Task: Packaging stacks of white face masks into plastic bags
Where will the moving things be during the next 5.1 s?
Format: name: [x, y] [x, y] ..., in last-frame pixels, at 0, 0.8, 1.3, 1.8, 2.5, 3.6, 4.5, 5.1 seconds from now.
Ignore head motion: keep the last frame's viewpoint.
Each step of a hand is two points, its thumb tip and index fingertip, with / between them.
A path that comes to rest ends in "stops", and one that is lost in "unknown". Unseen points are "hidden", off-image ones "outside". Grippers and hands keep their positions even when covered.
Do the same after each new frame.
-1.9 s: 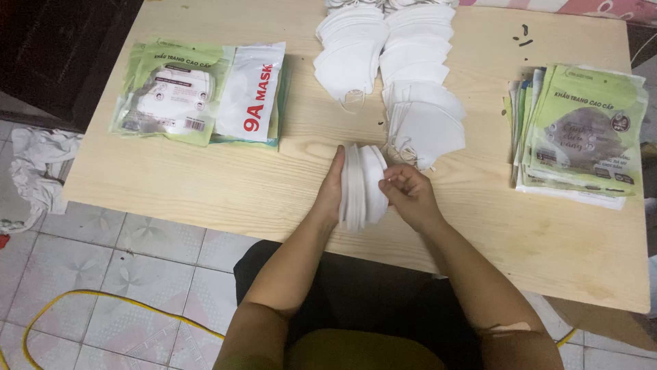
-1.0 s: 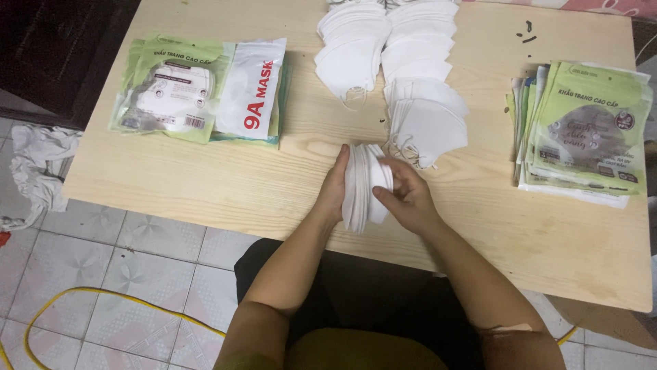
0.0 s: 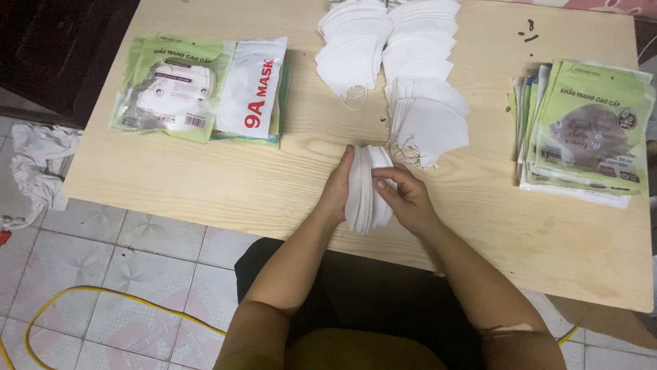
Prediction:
right hand: [379, 182]/[371, 171] [384, 182]/[373, 173] [377, 186]/[372, 174] [384, 182]/[374, 170] [381, 186]/[375, 169] [381, 180]/[380, 153] [379, 189]/[377, 164] [386, 180]/[383, 156]

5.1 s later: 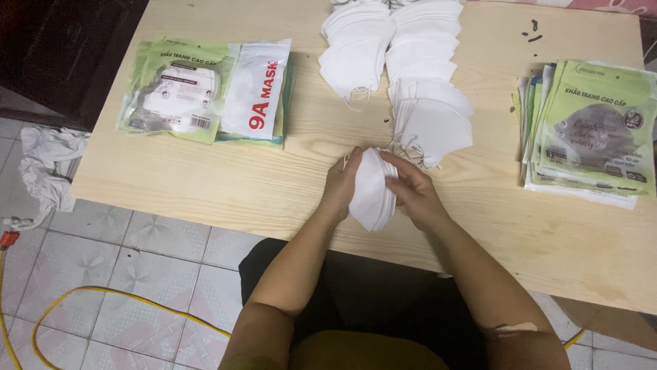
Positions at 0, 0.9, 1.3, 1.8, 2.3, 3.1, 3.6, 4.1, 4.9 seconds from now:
stack of white face masks: [373, 189] [378, 167] [384, 179] [325, 143] [290, 140] [266, 144] [290, 144] [396, 194] [469, 163]
green plastic mask bag: [598, 123] [598, 123] [598, 123] [598, 123] [601, 124] [604, 142] [370, 214] [345, 188] [346, 177]
left hand: [362, 145]/[367, 158] [372, 187]/[369, 167] [368, 194]/[375, 160] [341, 170]/[338, 153] [312, 166]/[309, 153] [293, 173]/[292, 165] [313, 168]/[314, 171] [380, 218]/[384, 208] [372, 194]/[365, 190]
right hand: [388, 180]/[386, 156] [392, 186]/[404, 155] [388, 184]/[397, 153] [540, 159]/[542, 150] [577, 189]/[575, 181] [587, 195]/[585, 201] [347, 164]/[362, 145] [394, 208]/[391, 180] [464, 171]/[480, 145]

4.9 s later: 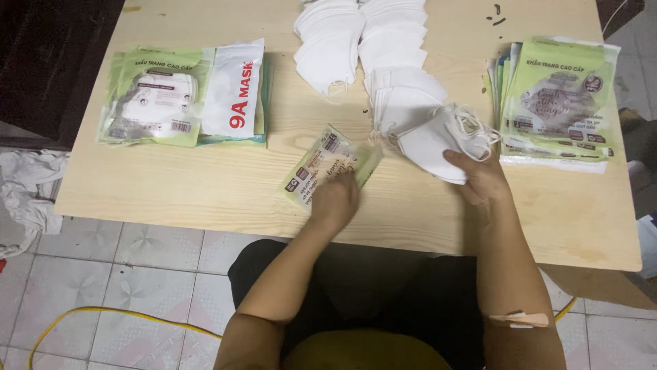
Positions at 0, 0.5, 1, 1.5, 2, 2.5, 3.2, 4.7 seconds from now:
stack of white face masks: [443, 144] [436, 149] [375, 174] [375, 174] [374, 177] [368, 185] [342, 198] [381, 200]
green plastic mask bag: [328, 170] [322, 177] [319, 176] [303, 179] [311, 187] [323, 190] [332, 194] [379, 190]
left hand: [356, 185]/[349, 182] [355, 187]/[345, 170] [364, 189]/[355, 167] [333, 165]/[331, 152] [350, 182]/[344, 154] [363, 183]/[361, 157] [384, 203]/[388, 178] [353, 162]/[356, 165]
right hand: [439, 152]/[452, 126] [435, 161]/[442, 137] [383, 180]/[373, 162] [378, 183]/[372, 162] [371, 188]/[370, 175] [362, 188]/[360, 178] [374, 191]/[363, 188] [399, 169]/[400, 156]

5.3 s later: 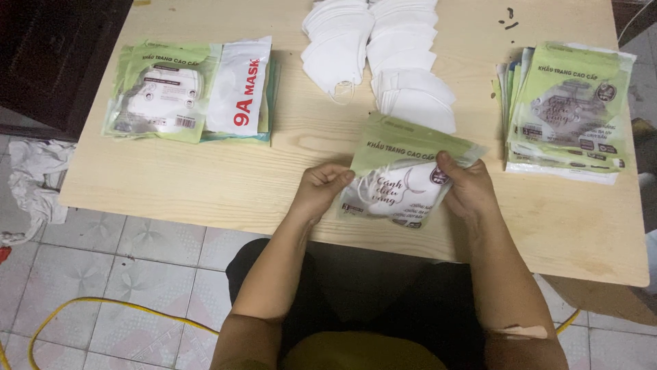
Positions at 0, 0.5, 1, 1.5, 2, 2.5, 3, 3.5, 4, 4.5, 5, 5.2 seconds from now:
stack of white face masks: [396, 189] [398, 180] [383, 166] [367, 203] [361, 190] [202, 213] [165, 184] [136, 196] [136, 196] [136, 196] [136, 196] [130, 199]
green plastic mask bag: [404, 173] [404, 161] [407, 153] [373, 187] [370, 180] [208, 207] [172, 177] [140, 191] stops
pile of filled green mask bags: [161, 91] [161, 91] [161, 91] [161, 91] [161, 91] [161, 91] [161, 91] [161, 91] [153, 95] [166, 75] [172, 69] [172, 69]
pile of 9A MASK bags: [241, 89] [241, 89] [241, 89] [241, 89] [241, 89] [241, 89] [241, 89] [241, 89] [241, 90] [245, 73] [248, 64] [248, 64]
left hand: [353, 173]/[354, 172] [367, 185]/[369, 177] [403, 216]/[408, 205] [348, 161]/[348, 156] [358, 240]/[379, 205] [216, 230]/[230, 209] [175, 205]/[193, 180] [163, 243]/[141, 184] [73, 118]/[119, 143] [116, 86]/[123, 117] [170, 208]/[137, 177] [188, 218]/[164, 196]
right hand: [434, 153]/[437, 138] [446, 152]/[445, 144] [404, 170]/[411, 154] [392, 184]/[391, 171] [395, 169]/[384, 168] [370, 176]/[350, 167] [298, 170]/[312, 149] [248, 147]/[263, 151] [241, 138]/[245, 136] [239, 115]/[243, 115] [251, 140]/[259, 138] [261, 168]/[259, 161]

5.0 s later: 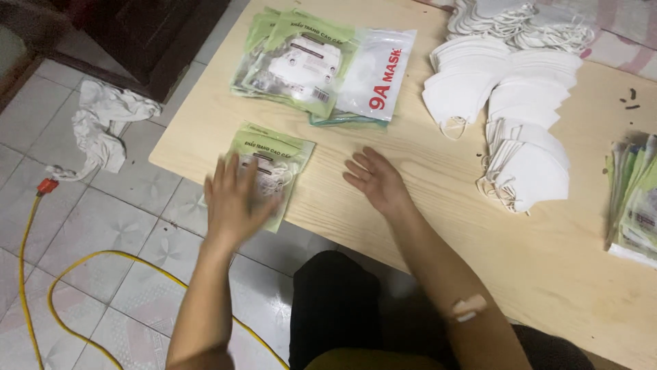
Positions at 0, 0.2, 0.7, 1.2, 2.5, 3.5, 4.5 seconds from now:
stack of white face masks: [261, 179] [254, 180] [266, 148] [292, 147] stops
green plastic mask bag: [263, 173] [259, 175] [269, 143] [294, 141] stops
small bunch of white face masks: [535, 177] [535, 177] [535, 177] [527, 168] [488, 207] [475, 201] [486, 209]
white folded face mask: hidden hidden hidden hidden [552, 162] [520, 214] hidden
white folded face mask: hidden hidden hidden hidden hidden [554, 163] [540, 169]
left hand: [282, 198]/[257, 159] [289, 211]/[268, 182] [295, 178]/[272, 151] [487, 207]/[483, 177] [480, 190]/[487, 191] [463, 174]/[474, 178] [476, 184]/[482, 185]
right hand: [369, 151]/[365, 148] [375, 181]/[367, 173] [483, 217]/[484, 201] [527, 185]/[563, 159] [516, 183]/[522, 173] [524, 197]/[525, 187] [535, 182]/[568, 158]

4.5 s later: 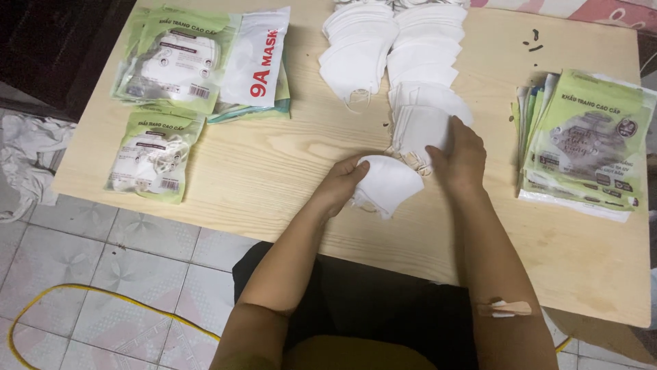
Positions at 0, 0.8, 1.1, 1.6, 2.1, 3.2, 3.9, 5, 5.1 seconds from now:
small bunch of white face masks: [388, 184] [380, 179] [370, 172] [379, 181] [381, 181] [367, 174] [381, 178] stops
white folded face mask: [426, 136] [424, 137] [433, 147] [389, 183] hidden hidden hidden hidden hidden
white folded face mask: hidden hidden hidden [429, 127] [429, 127] [417, 171] hidden hidden hidden
white folded face mask: hidden hidden hidden hidden hidden hidden [414, 131] [399, 179] [395, 181]
left hand: [369, 161]/[380, 160] [362, 159]/[370, 152] [353, 151]/[361, 145] [362, 154]/[375, 150] [365, 158]/[375, 153] [356, 151]/[364, 145] [363, 157]/[371, 150] [359, 152]/[369, 151] [358, 149]/[370, 150]
right hand: [431, 148]/[456, 118] [432, 149]/[449, 120] [449, 139]/[460, 131] [397, 170]/[402, 164] [404, 154]/[409, 145] [431, 146]/[437, 136] [413, 145]/[430, 122] [410, 163]/[413, 149] [407, 163]/[410, 152]

